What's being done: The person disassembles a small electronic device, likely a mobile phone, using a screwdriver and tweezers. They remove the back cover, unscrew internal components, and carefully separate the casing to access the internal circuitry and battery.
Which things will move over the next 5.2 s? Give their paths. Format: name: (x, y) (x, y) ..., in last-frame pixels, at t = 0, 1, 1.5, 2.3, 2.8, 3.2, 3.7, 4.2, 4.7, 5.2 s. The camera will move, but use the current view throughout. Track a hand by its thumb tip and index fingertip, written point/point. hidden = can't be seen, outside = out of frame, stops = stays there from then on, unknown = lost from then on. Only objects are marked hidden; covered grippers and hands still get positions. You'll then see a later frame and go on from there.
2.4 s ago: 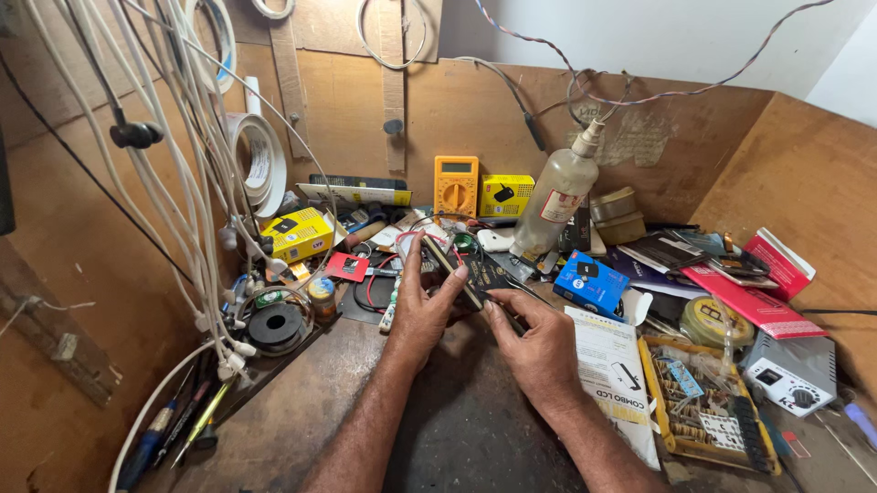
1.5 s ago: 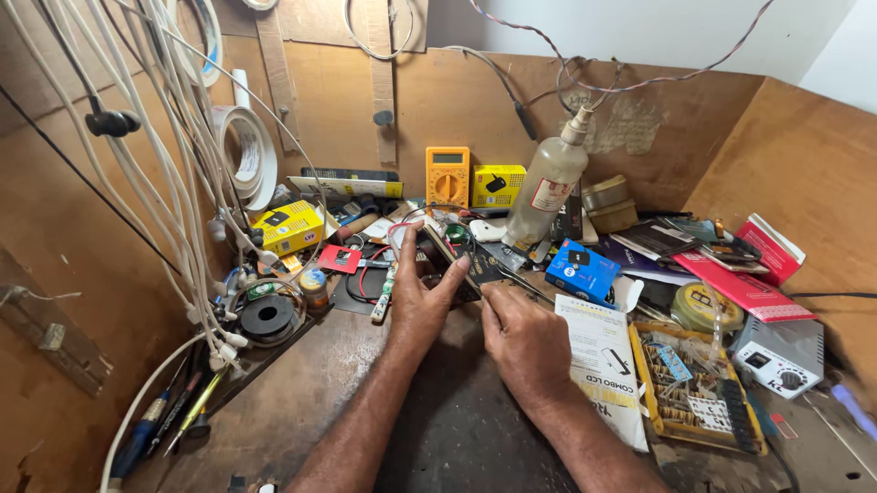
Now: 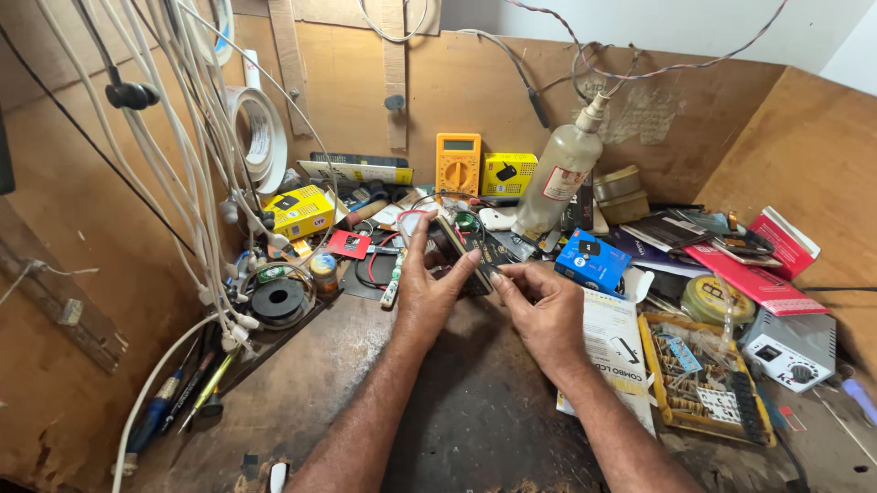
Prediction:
gold keypad mobile phone: (460, 255) (461, 254) (461, 253) (460, 253) (462, 252) (459, 250) (451, 264) (458, 273) (474, 286) (444, 260)
dark phone back cover: hidden hidden hidden hidden hidden hidden (457, 261) (465, 269) (494, 263) (517, 264)
flat metal pry tool: (502, 274) (494, 277) (487, 279) (488, 278) (492, 281) (496, 281) (523, 286) (519, 295) (549, 284) (576, 274)
left hand: (479, 256)/(438, 208) (478, 259)/(439, 208) (480, 257)/(440, 209) (482, 255)/(437, 212) (485, 269)/(434, 207) (482, 270)/(429, 207) (451, 256)/(449, 244) (456, 261)/(465, 241) (468, 275)/(476, 259) (420, 242)/(442, 222)
right hand: (496, 278)/(497, 270) (492, 285)/(494, 272) (491, 296)/(495, 283) (494, 295)/(499, 285) (494, 289)/(495, 278) (492, 285)/(493, 277) (498, 275)/(511, 277) (477, 291)/(483, 278) (517, 265)/(515, 267) (562, 259)/(554, 272)

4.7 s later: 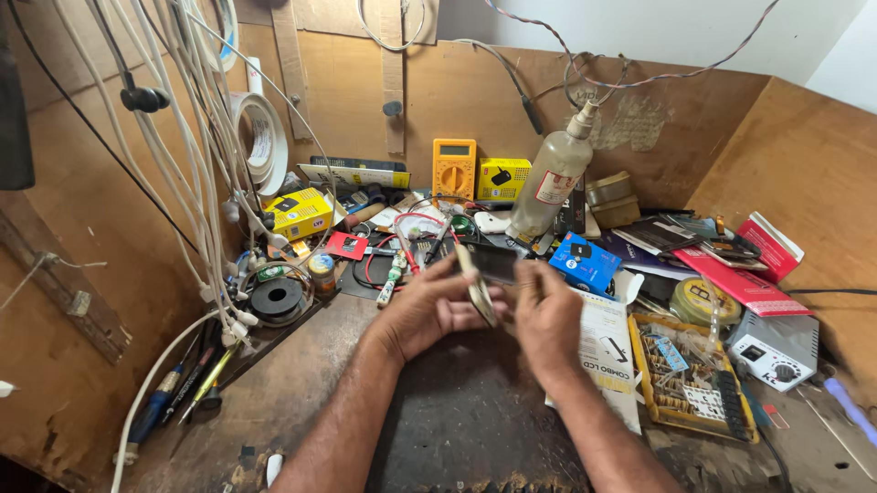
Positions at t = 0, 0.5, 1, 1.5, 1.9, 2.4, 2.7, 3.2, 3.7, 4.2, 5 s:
gold keypad mobile phone: (476, 285) (446, 259) (425, 251) (436, 253) (439, 254) (443, 251) (445, 256) (447, 257) (453, 266) (451, 266) (446, 282)
dark phone back cover: (495, 263) (517, 264) (486, 294) stops
flat metal pry tool: (549, 283) (575, 274) (526, 281) (526, 275) (527, 279) (527, 278) (526, 282) (530, 281) (530, 288) stops
left hand: (470, 274)/(478, 259) (423, 241)/(445, 222) (394, 231)/(434, 221) (401, 229)/(444, 220) (413, 234)/(443, 226) (424, 237)/(442, 218) (427, 243)/(443, 222) (429, 243)/(443, 218) (438, 253)/(447, 221) (437, 253)/(446, 220) (440, 248)/(449, 247)
right hand: (517, 264)/(516, 266) (562, 259)/(554, 272) (513, 271)/(520, 281) (513, 271)/(523, 283) (512, 273)/(523, 291) (512, 275)/(525, 291) (511, 278)/(526, 291) (513, 275)/(529, 287) (513, 283)/(530, 296) (513, 280)/(523, 298) (511, 279)/(522, 286)

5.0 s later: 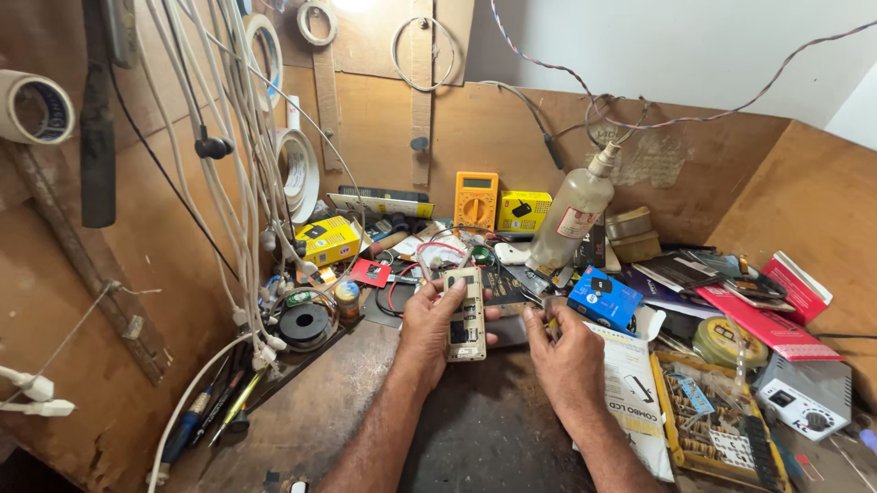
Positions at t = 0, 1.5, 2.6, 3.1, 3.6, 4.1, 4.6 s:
gold keypad mobile phone: (465, 314) (474, 336) (474, 336) (485, 330) (472, 307) (482, 332) (488, 340)
flat metal pry tool: (551, 322) (525, 335) (518, 334) stops
yellow-green precision screwdriver: (238, 403) (238, 403) (468, 316) (544, 306) (544, 311) (553, 301) (512, 267)
left hand: (459, 280)/(468, 279) (336, 392)/(327, 346) (441, 335)/(442, 319) (486, 297)/(473, 290) (486, 321)/(448, 292) (490, 318)/(488, 289) (492, 326)/(480, 281)
right hand: (528, 312)/(538, 319) (514, 332)/(521, 299) (525, 316)/(522, 302) (561, 289)/(553, 298) (552, 294)/(553, 301) (569, 295)/(582, 278) (516, 264)/(532, 235)

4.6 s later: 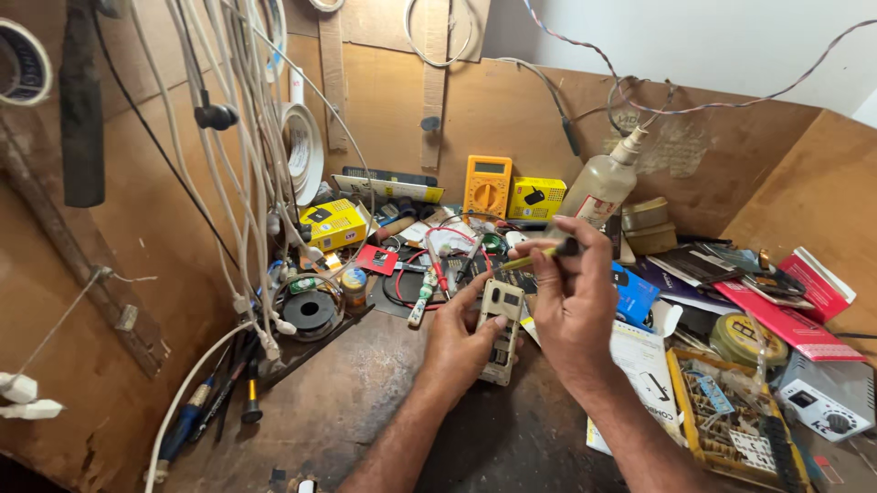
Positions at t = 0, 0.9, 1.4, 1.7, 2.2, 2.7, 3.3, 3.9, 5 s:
gold keypad mobile phone: (499, 333) (500, 334) (498, 335) (499, 333) (493, 328) (492, 329) (493, 330) (476, 314) (475, 315)
yellow-green precision screwdriver: (530, 257) (513, 262) (509, 261) (522, 259) (560, 266) (550, 269) (547, 277) (550, 282) (524, 296)
left hand: (504, 319)/(492, 270) (506, 320)/(500, 278) (505, 319)/(494, 279) (505, 319)/(491, 277) (499, 315)/(488, 273) (498, 314)/(488, 274) (498, 316)/(490, 280) (476, 298)/(479, 288) (455, 290)/(473, 278)
right hand: (539, 254)/(558, 223) (506, 264)/(534, 225) (491, 272)/(530, 219) (523, 261)/(552, 216) (559, 268)/(596, 232) (531, 273)/(566, 239) (544, 277)/(565, 244) (557, 270)/(580, 243) (521, 287)/(544, 253)

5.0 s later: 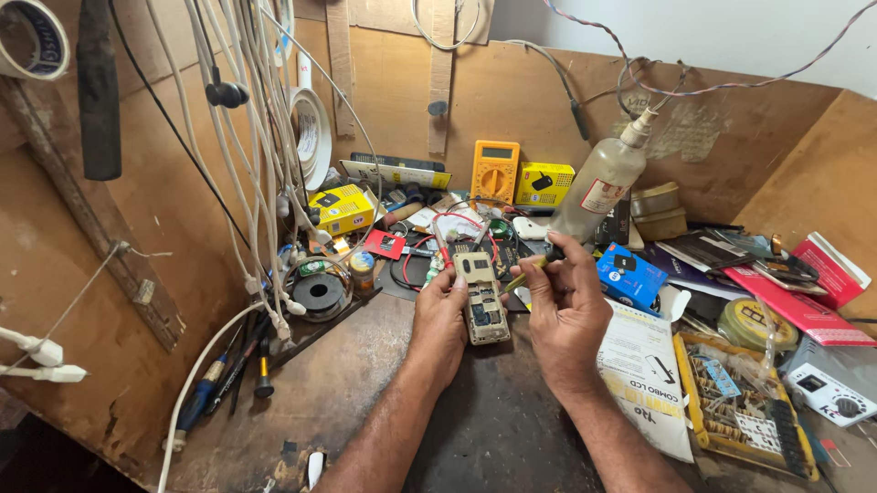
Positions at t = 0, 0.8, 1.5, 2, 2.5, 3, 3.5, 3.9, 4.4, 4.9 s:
gold keypad mobile phone: (481, 297) (481, 293) (482, 293) (481, 295) (482, 292) (484, 290) (460, 273) (460, 276) (454, 273) (446, 271)
yellow-green precision screwdriver: (528, 274) (546, 265) (504, 270) (500, 275) (504, 273) (512, 267) (492, 283) (478, 292) (519, 272) (505, 278)
left hand: (462, 273)/(479, 261) (467, 274)/(477, 254) (469, 276)/(480, 253) (465, 274)/(479, 253) (466, 274)/(478, 253) (465, 269)/(480, 250) (439, 259)/(450, 237) (437, 260)/(452, 239) (427, 261)/(439, 240) (419, 259)/(431, 240)
right hand: (526, 268)/(550, 234) (546, 260)/(580, 218) (494, 281)/(522, 242) (494, 280)/(516, 233) (498, 270)/(532, 224) (512, 266)/(544, 218) (493, 285)/(517, 238) (471, 299)/(494, 257) (518, 271)/(548, 227) (499, 281)/(525, 236)

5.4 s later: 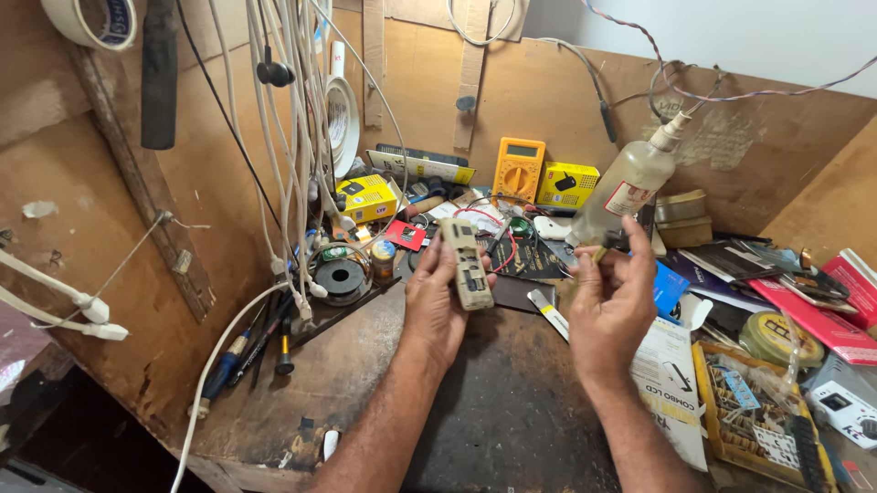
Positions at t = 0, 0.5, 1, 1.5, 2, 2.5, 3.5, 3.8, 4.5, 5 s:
gold keypad mobile phone: (467, 264) (493, 277) (502, 286) (502, 286) (498, 286) stops
yellow-green precision screwdriver: (591, 253) (572, 280) stops
left hand: (448, 247)/(453, 227) (495, 267)/(487, 247) (506, 272)/(488, 255) (508, 269)/(488, 248) (507, 269)/(478, 248) (513, 271)/(484, 257) (509, 270)/(491, 259) (481, 256)/(488, 261) (504, 270)/(487, 259) (503, 270)/(487, 260)
right hand: (588, 257)/(624, 221) (572, 290)/(580, 272) (542, 304)/(558, 305) (540, 306)/(546, 295) (540, 312)/(540, 290) (545, 314)/(545, 296) (542, 309)/(541, 293) (540, 310)/(540, 292) (546, 318)/(543, 299) (551, 320)/(547, 302)

